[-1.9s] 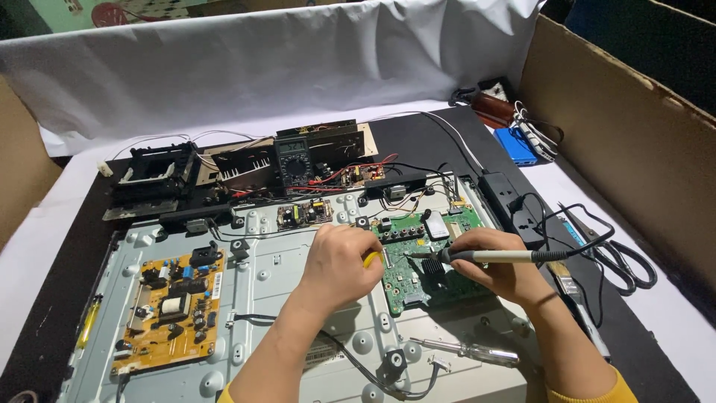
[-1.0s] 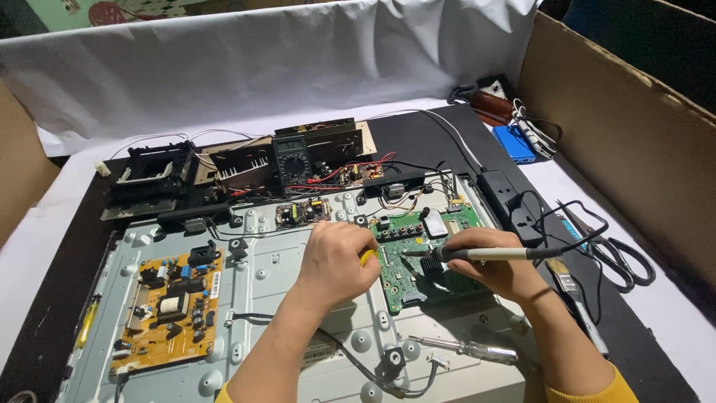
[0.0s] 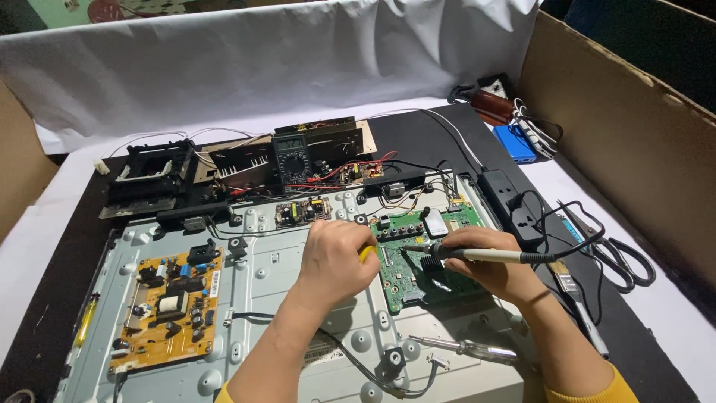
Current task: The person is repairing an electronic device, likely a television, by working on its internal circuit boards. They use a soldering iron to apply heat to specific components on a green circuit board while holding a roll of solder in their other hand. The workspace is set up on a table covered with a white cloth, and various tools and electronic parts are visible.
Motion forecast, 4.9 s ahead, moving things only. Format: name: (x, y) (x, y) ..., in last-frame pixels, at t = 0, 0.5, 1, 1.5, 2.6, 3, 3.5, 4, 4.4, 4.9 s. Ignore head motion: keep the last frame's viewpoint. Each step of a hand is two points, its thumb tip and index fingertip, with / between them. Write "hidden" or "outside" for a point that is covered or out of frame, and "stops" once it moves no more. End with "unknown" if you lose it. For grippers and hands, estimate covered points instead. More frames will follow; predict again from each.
gray soldering iron: (481, 254) (481, 255) (479, 257) (475, 257) (458, 259) (462, 258) (477, 258) (470, 260) stops
yellow solder spool: (366, 253) (366, 253) (358, 248) (362, 251) (355, 244) (353, 244) (360, 250) (354, 243) (356, 246) (353, 251)
left hand: (367, 254)/(372, 251) (368, 255)/(373, 250) (358, 251)/(365, 246) (362, 254)/(368, 249) (353, 249)/(360, 243) (354, 247)/(361, 242) (361, 255)/(368, 250) (353, 247)/(363, 241) (354, 248)/(363, 244) (354, 253)/(363, 250)
right hand: (449, 257)/(442, 240) (447, 258)/(442, 242) (445, 261)/(440, 244) (444, 261)/(438, 245) (428, 258)/(423, 241) (430, 256)/(426, 243) (441, 259)/(437, 251) (436, 260)/(429, 248) stops

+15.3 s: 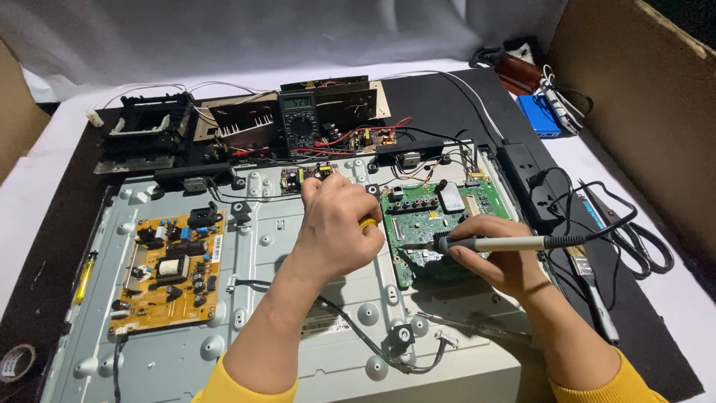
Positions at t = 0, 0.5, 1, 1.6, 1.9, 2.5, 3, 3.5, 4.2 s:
gray soldering iron: (494, 244) (496, 243) (495, 243) (505, 242) (503, 240) (500, 241) (496, 242) (509, 238) (509, 239)
right hand: (453, 246)/(448, 237) (456, 244)/(451, 236) (453, 245)/(449, 239) (462, 242)/(460, 238) (462, 239)/(460, 236) (461, 237)/(458, 235) (457, 241)/(453, 235) (465, 238)/(463, 233) (466, 239)/(463, 236)

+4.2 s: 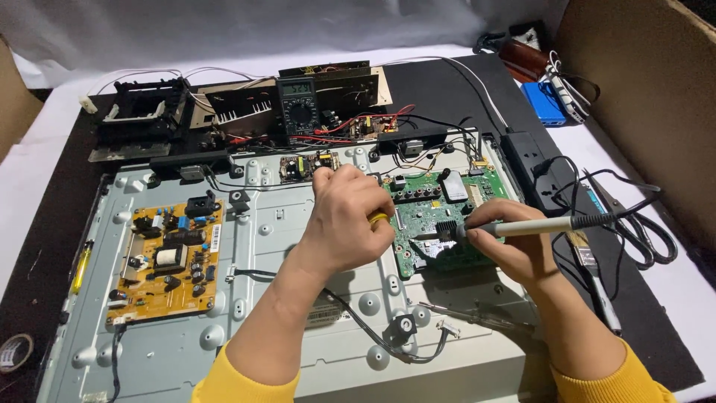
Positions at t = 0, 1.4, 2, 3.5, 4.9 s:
gray soldering iron: (514, 228) (511, 232) (517, 229) (532, 211) (525, 217)
right hand: (469, 228)/(466, 225) (465, 233)/(465, 231) (470, 235)/(472, 233) (485, 216)/(485, 216) (479, 224)/(480, 222)

